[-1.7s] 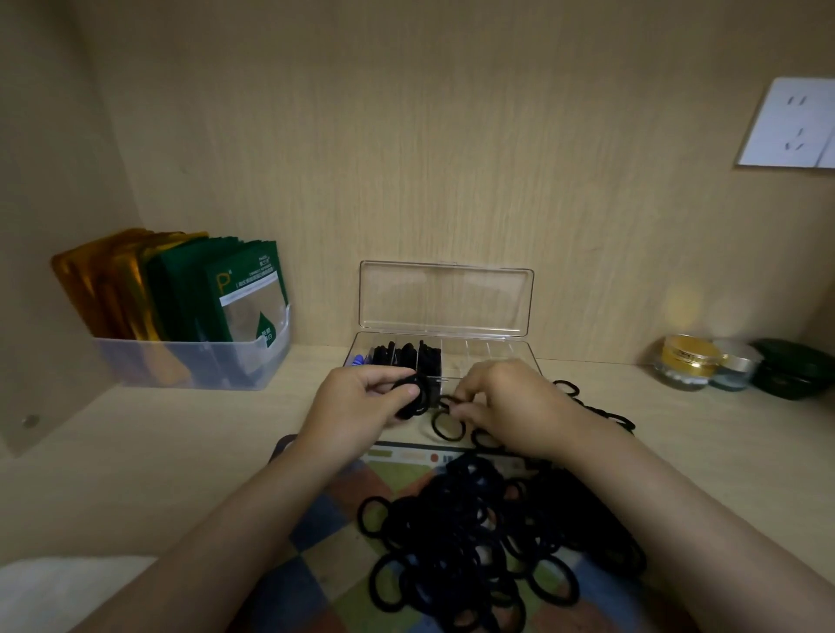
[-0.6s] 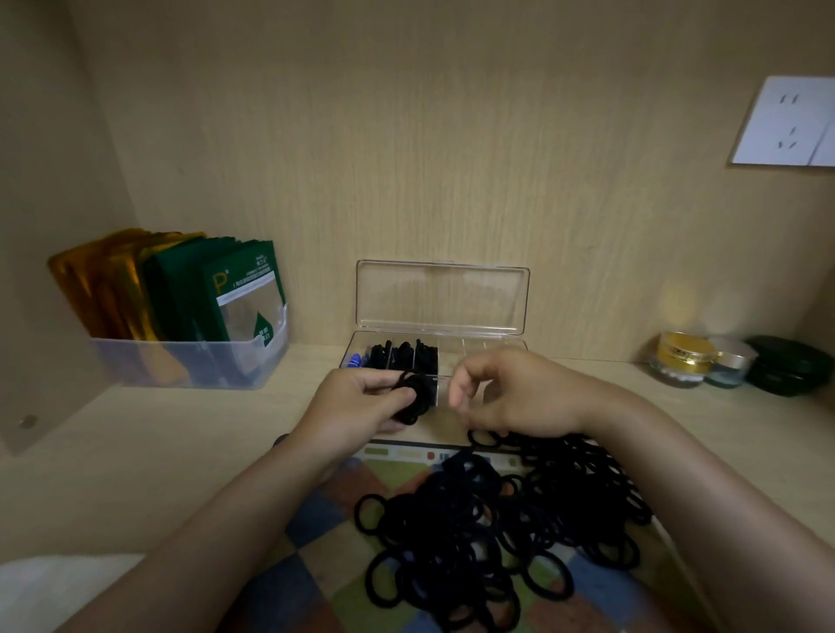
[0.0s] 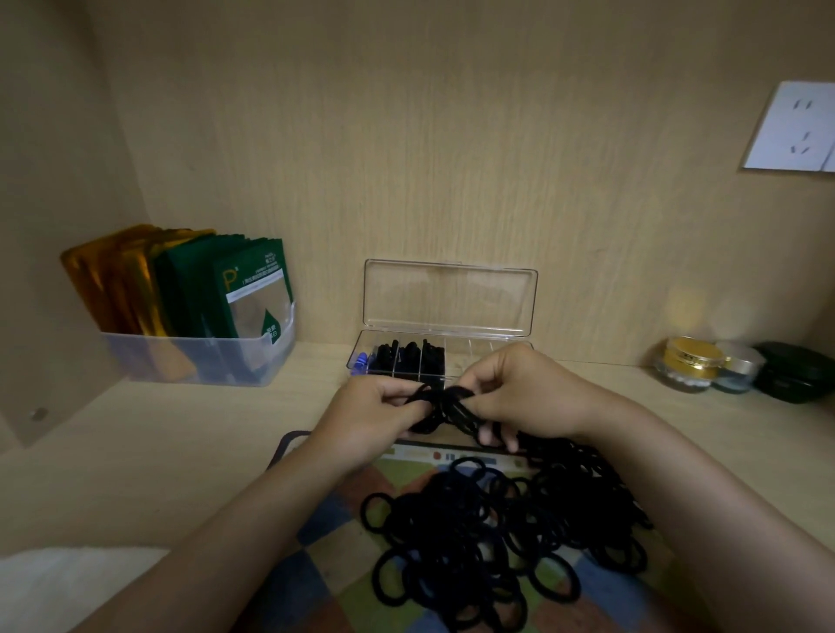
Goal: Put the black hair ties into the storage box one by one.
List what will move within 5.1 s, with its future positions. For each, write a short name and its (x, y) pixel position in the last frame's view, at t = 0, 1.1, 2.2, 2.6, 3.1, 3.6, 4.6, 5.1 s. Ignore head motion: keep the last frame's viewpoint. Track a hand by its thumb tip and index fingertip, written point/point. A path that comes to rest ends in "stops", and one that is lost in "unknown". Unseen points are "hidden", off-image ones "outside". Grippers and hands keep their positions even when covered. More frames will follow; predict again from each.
bunch of black hair ties: (432, 406) (449, 393) (451, 367) (454, 376) stops
left hand: (431, 405)/(439, 388) (441, 400)/(443, 371) (418, 392)/(421, 343) (418, 392)/(422, 343) (421, 393)/(424, 345) (421, 395)/(425, 349) (405, 479)/(408, 484) (422, 464)/(423, 460)
right hand: (454, 406)/(450, 414) (443, 392)/(439, 400) (459, 361)/(474, 367) (469, 346)/(450, 341) (455, 362)/(449, 335) (446, 373)/(470, 404) (454, 489)/(416, 462) (458, 444)/(447, 443)

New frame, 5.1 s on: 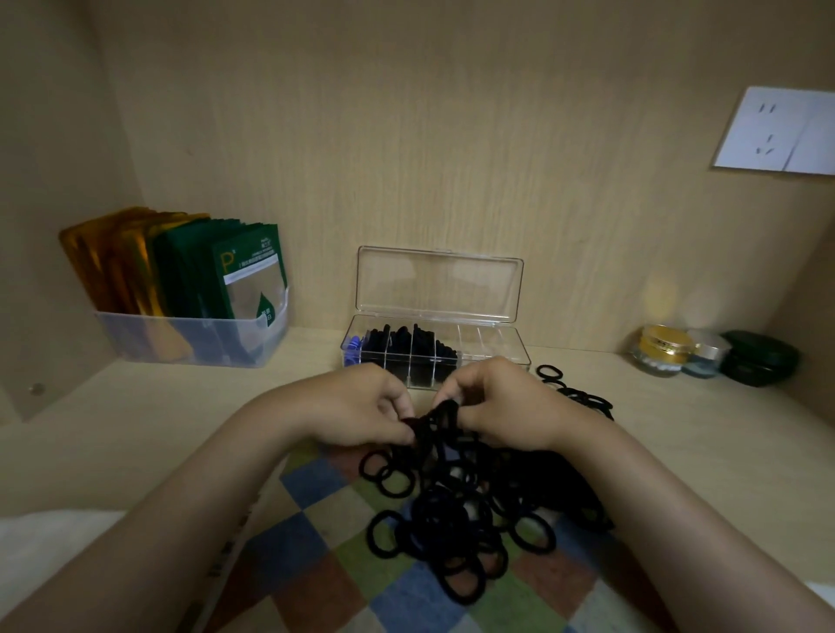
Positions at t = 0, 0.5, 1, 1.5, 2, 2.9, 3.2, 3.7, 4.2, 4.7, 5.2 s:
bunch of black hair ties: (424, 426) (407, 396) (430, 399) (426, 396) (416, 392) (439, 396) (435, 389) (443, 382) (456, 336) (444, 330) (445, 339)
left hand: (413, 435)/(414, 432) (403, 388)/(416, 380) (430, 375)/(444, 382) (424, 386)/(445, 379) (415, 379)/(424, 365) (442, 379)/(451, 373) (437, 391)/(442, 368) (436, 379)/(441, 355) (405, 339)/(418, 323) (406, 361)/(410, 323) (406, 366)/(410, 325)
right hand: (447, 418)/(436, 417) (442, 390)/(430, 378) (430, 394)/(428, 375) (434, 395)/(430, 361) (461, 458)/(442, 437) (449, 384)/(447, 389) (441, 388)/(450, 385) (441, 385)/(444, 396) (448, 334)/(450, 339) (437, 324)/(453, 331) (447, 336)/(463, 338)

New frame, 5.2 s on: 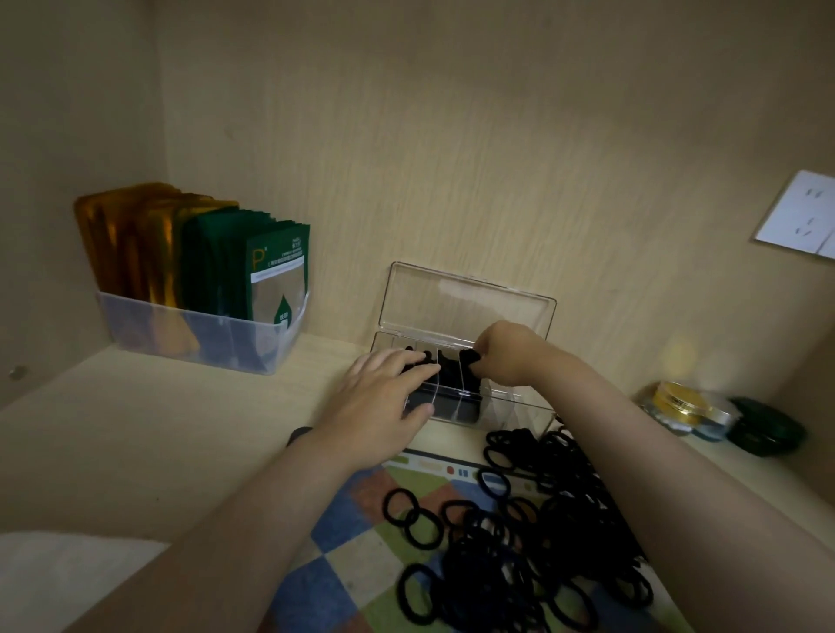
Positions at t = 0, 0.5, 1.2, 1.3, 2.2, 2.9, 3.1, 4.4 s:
bunch of black hair ties: (470, 371) (471, 390) (489, 391) stops
bunch of black hair ties: hidden hidden (400, 508) (401, 510) (421, 512) (481, 521) (466, 481) (470, 458)
left hand: (435, 398)/(443, 353) (436, 399)/(444, 353) (412, 474)/(433, 492) (411, 487)/(429, 496) (436, 505)/(446, 504) (486, 516)/(495, 516) (470, 474)/(480, 478) (465, 450)/(483, 440)
right hand: (472, 368)/(487, 372) (484, 378)/(477, 403) (491, 481)/(470, 471) (484, 479)/(472, 476) (476, 472)/(468, 473) (525, 463)/(501, 464) (528, 469)/(506, 472) (472, 453)/(472, 446)

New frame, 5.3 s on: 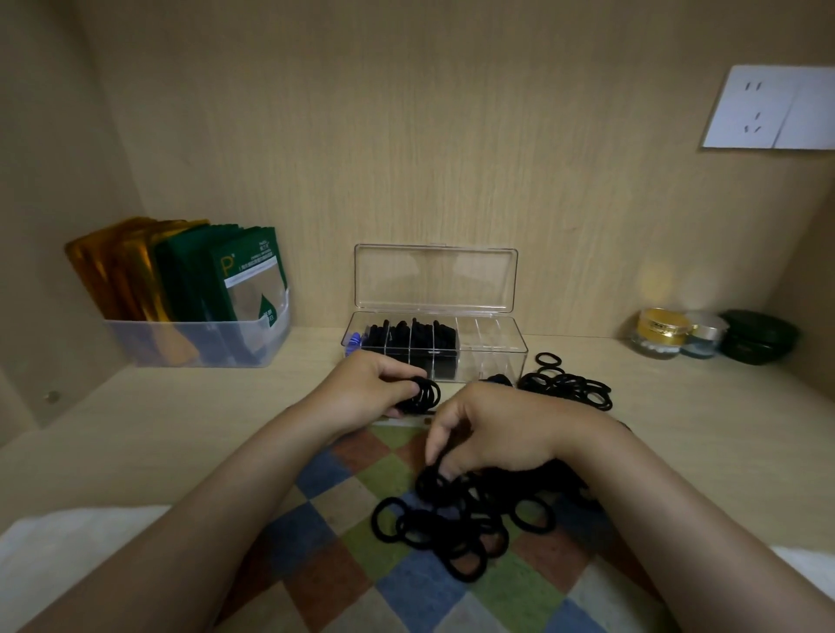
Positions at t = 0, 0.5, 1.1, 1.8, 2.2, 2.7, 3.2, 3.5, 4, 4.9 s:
bunch of black hair ties: (419, 395) (436, 393) (433, 390) (446, 389) (451, 381) (451, 365) (467, 326) (471, 333) (472, 355) (472, 359)
left hand: (416, 386)/(430, 369) (438, 386)/(445, 377) (431, 384)/(440, 376) (442, 382)/(461, 372) (447, 385)/(459, 359) (440, 364)/(458, 337) (438, 318)/(451, 295) (439, 325)/(451, 303) (459, 344)/(467, 325) (471, 344)/(475, 333)
right hand: (437, 473)/(427, 466) (441, 385)/(436, 380) (443, 384)/(432, 376) (433, 374)/(445, 376) (439, 371)/(456, 358) (441, 361)/(443, 369) (459, 326)/(472, 326) (466, 332)/(483, 335) (472, 347)/(471, 339) (492, 346)/(465, 346)

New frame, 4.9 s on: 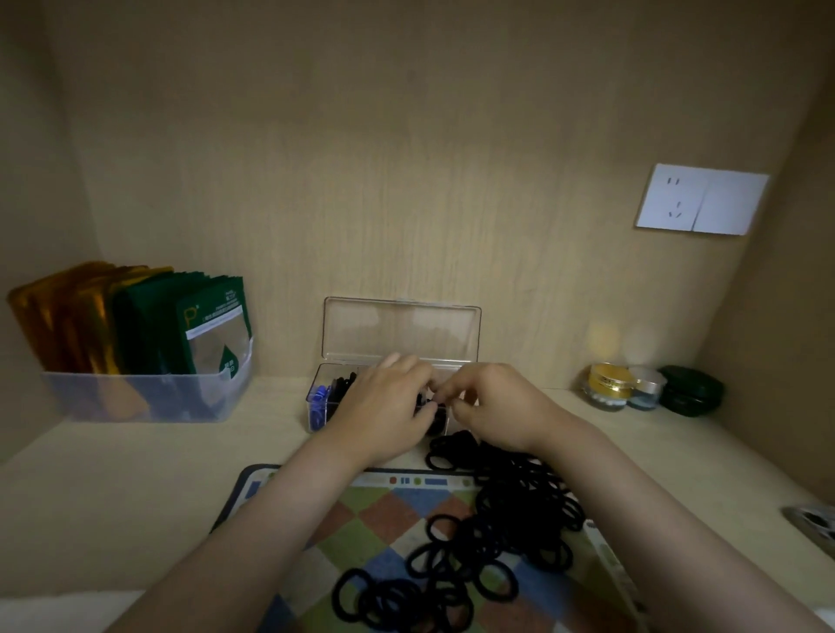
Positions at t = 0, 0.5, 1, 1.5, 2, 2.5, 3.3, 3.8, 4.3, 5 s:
bunch of black hair ties: hidden hidden (370, 567) (386, 587) (380, 576) (370, 558) (412, 485) (413, 480) (403, 477) (400, 474)
left hand: (437, 402)/(441, 391) (383, 538)/(410, 550) (373, 536)/(386, 548) (401, 563)/(416, 566) (392, 559)/(394, 563) (374, 551)/(386, 540) (400, 483)/(416, 470) (416, 475)/(431, 454) (406, 470)/(410, 443) (399, 457)/(406, 431)
right hand: (457, 405)/(432, 403) (422, 539)/(402, 536) (431, 542)/(422, 537) (430, 565)/(410, 560) (448, 583)/(415, 580) (433, 553)/(410, 548) (424, 485)/(421, 491) (416, 479)/(420, 473) (448, 486)/(437, 475) (450, 536)/(449, 532)

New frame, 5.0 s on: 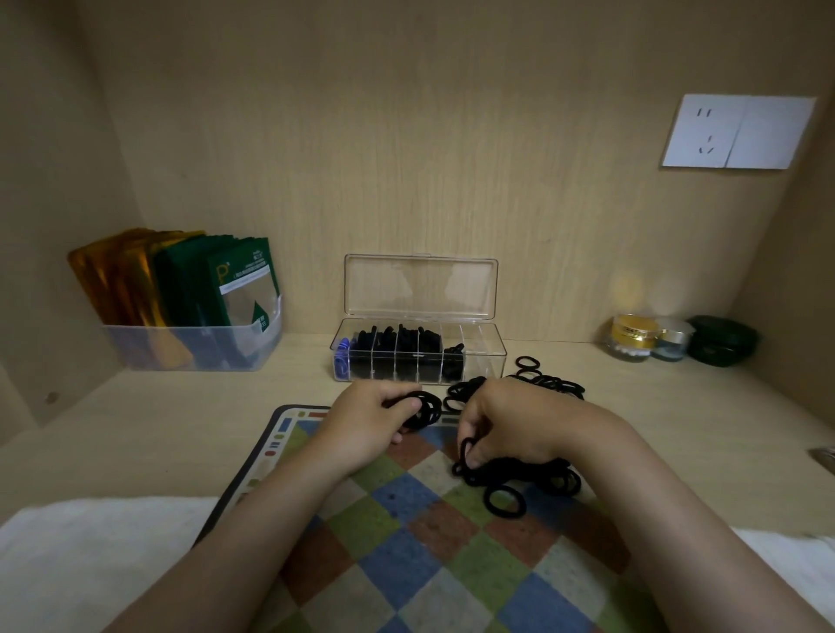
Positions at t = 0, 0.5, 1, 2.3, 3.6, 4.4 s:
bunch of black hair ties: (416, 411) (441, 401) (438, 402) (482, 345) (455, 347) (448, 352)
left hand: (415, 395)/(422, 373) (434, 395)/(445, 390) (433, 392)/(445, 389) (480, 344)/(483, 330) (437, 341)/(440, 318) (436, 342)/(434, 312)
right hand: (462, 462)/(461, 459) (443, 386)/(441, 382) (439, 392)/(439, 386) (483, 335)/(475, 345) (455, 338)/(460, 348) (448, 344)/(440, 355)

